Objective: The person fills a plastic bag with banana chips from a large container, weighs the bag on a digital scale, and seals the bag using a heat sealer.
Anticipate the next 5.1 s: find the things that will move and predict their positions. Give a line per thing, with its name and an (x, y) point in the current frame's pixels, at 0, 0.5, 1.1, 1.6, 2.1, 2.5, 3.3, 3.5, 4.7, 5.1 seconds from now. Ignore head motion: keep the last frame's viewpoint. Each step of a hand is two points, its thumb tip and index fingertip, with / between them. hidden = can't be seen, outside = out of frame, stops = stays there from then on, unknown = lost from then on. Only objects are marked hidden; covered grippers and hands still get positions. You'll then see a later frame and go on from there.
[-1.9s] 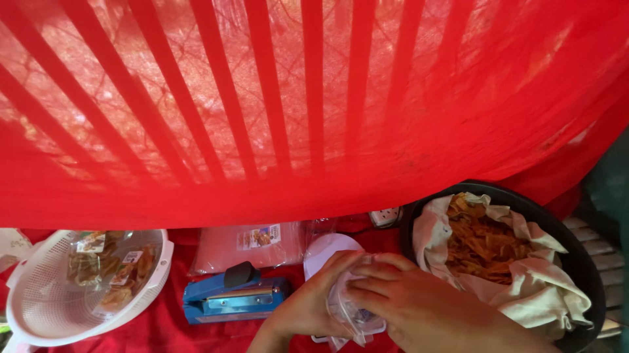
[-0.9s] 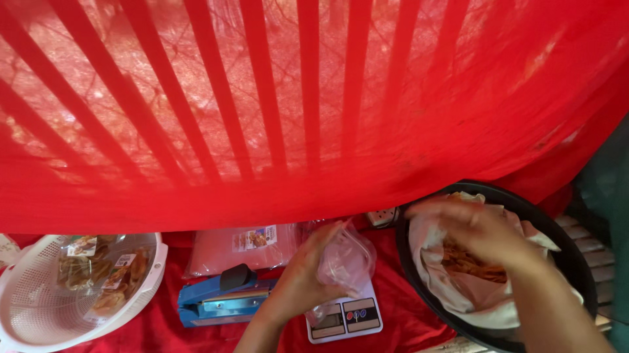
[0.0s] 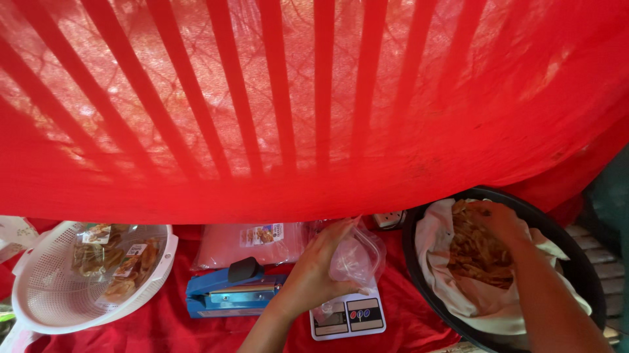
clear plastic zip bag with label: (354, 261) (371, 240) (357, 239) (345, 237) (347, 233) (347, 237) stops
handful of banana chips: hidden (404, 215) (367, 231) (344, 232) (344, 232) (344, 236) (343, 238) (343, 238) hidden hidden
left hand: (357, 288)/(355, 219) (384, 264)/(361, 209) (380, 259)/(342, 206) (368, 254)/(324, 199) (367, 253)/(322, 200) (368, 260)/(325, 206) (365, 261)/(324, 207) (364, 261)/(325, 208) (376, 256)/(330, 212) (376, 257)/(327, 212)
right hand: (472, 215)/(472, 204) (408, 211)/(397, 205) (368, 226)/(363, 210) (433, 202)/(425, 192) (467, 254)/(484, 235) (478, 251)/(485, 236) (481, 254)/(488, 239) (484, 253)/(484, 239) (354, 230)/(357, 220) (359, 227)/(366, 223)

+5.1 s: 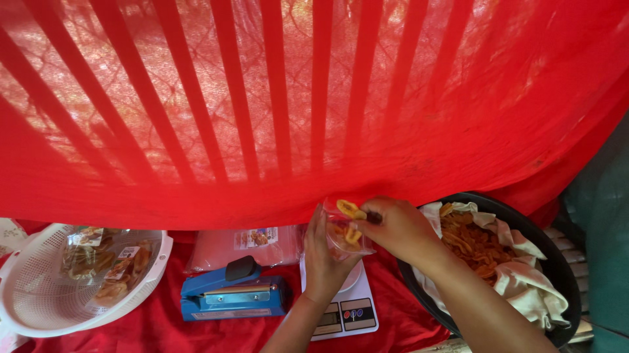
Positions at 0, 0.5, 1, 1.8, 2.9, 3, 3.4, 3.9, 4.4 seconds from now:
handful of banana chips: hidden hidden hidden hidden hidden hidden (482, 231) (417, 196) (336, 213)
left hand: (369, 254)/(322, 211) (371, 254)/(324, 210) (356, 249)/(310, 205) (369, 253)/(327, 209) (356, 252)/(315, 209) (356, 253)/(315, 209) (358, 253)/(317, 209) (362, 251)/(321, 208) (363, 249)/(317, 208)
right hand: (354, 224)/(360, 220) (344, 231)/(346, 229) (465, 246)/(471, 238) (380, 218)/(377, 209) (483, 271)/(480, 255) (489, 266)/(486, 252) (486, 234)/(479, 228) (417, 188)/(409, 189) (332, 221)/(334, 206)

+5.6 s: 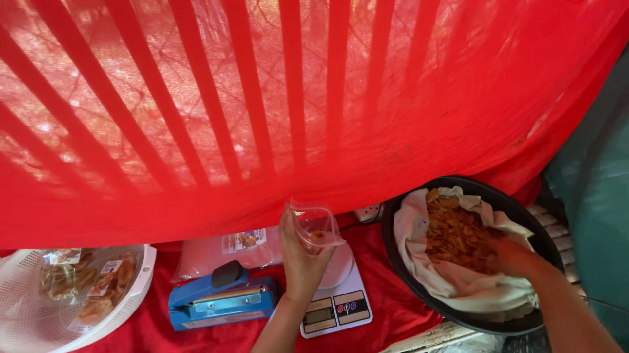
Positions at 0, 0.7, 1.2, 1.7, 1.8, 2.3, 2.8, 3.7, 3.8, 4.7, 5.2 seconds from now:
handful of banana chips: hidden hidden hidden hidden hidden hidden hidden hidden hidden (424, 188) (333, 217)
left hand: (340, 244)/(287, 208) (339, 243)/(289, 207) (338, 244)/(287, 207) (338, 243)/(288, 206) (337, 243)/(288, 205) (336, 243)/(288, 205) (335, 244)/(287, 207) (336, 244)/(287, 206) (336, 244)/(288, 207) (343, 247)/(300, 211) (351, 248)/(300, 213)
right hand: (489, 260)/(480, 239) (464, 242)/(474, 225) (453, 256)/(463, 228) (461, 253)/(457, 225) (466, 247)/(462, 222) (477, 226)/(476, 217) (471, 240)/(475, 232) (471, 250)/(466, 233) (477, 245)/(471, 233) (425, 195)/(422, 197) (331, 221)/(336, 216)

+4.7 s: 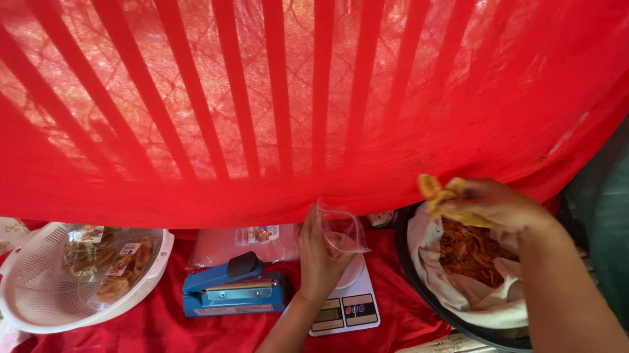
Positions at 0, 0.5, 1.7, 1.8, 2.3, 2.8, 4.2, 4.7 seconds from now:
clear plastic zip bag with label: (342, 232) (342, 234) (331, 221) (331, 219) (329, 223) (337, 237) (334, 245) (335, 220)
handful of banana chips: (442, 197) (350, 218) (346, 199) (351, 193) (359, 188) (344, 201) (336, 228) hidden
left hand: (357, 249)/(318, 210) (365, 251)/(318, 212) (354, 238)/(306, 204) (354, 233)/(304, 201) (354, 239)/(331, 215) (355, 237)/(351, 234) (322, 324)/(317, 304) (298, 262)/(308, 255)
right hand: (443, 204)/(440, 206) (348, 223)/(353, 218) (335, 194)/(337, 192) (342, 184)/(342, 186) (363, 176)/(356, 177) (344, 190)/(343, 185) (330, 236)/(338, 221) (356, 216)/(357, 208)

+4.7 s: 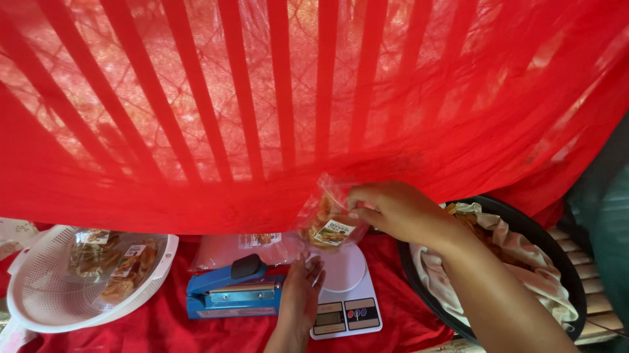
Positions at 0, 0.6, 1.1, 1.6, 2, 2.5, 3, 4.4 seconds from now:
clear plastic zip bag with label: (333, 220) (344, 225) (332, 236) (332, 228) (331, 229) (327, 230) (329, 229) (325, 235)
left hand: (298, 261)/(308, 255) (310, 261)/(316, 255) (365, 247)/(298, 218) (345, 236)/(304, 211) (345, 240)/(301, 211) (338, 238)/(295, 211) (343, 240)/(296, 212) (348, 240)/(297, 213)
right hand: (355, 216)/(355, 208) (375, 207)/(366, 200) (336, 240)/(340, 234) (422, 192)/(423, 187) (444, 238)/(456, 225) (454, 237)/(463, 224) (463, 230)/(463, 222) (332, 224)/(332, 219)

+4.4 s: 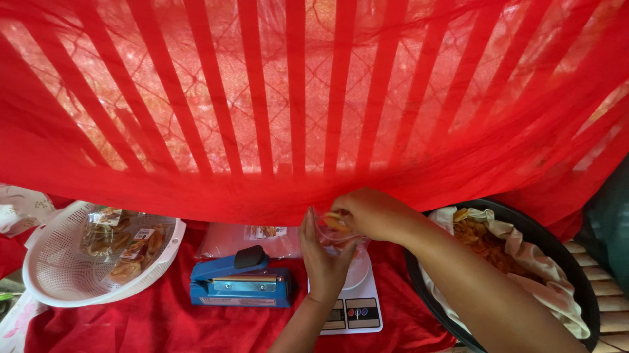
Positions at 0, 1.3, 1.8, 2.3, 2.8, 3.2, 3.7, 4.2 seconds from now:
left hand: (359, 241)/(309, 210) (346, 235)/(300, 204) stops
right hand: (344, 223)/(344, 218) (478, 264)/(483, 241) (454, 237)/(456, 219) (485, 239)/(477, 226) (482, 250)/(477, 232) (476, 254)/(474, 239) (479, 255)/(480, 243) (493, 233)/(491, 225)

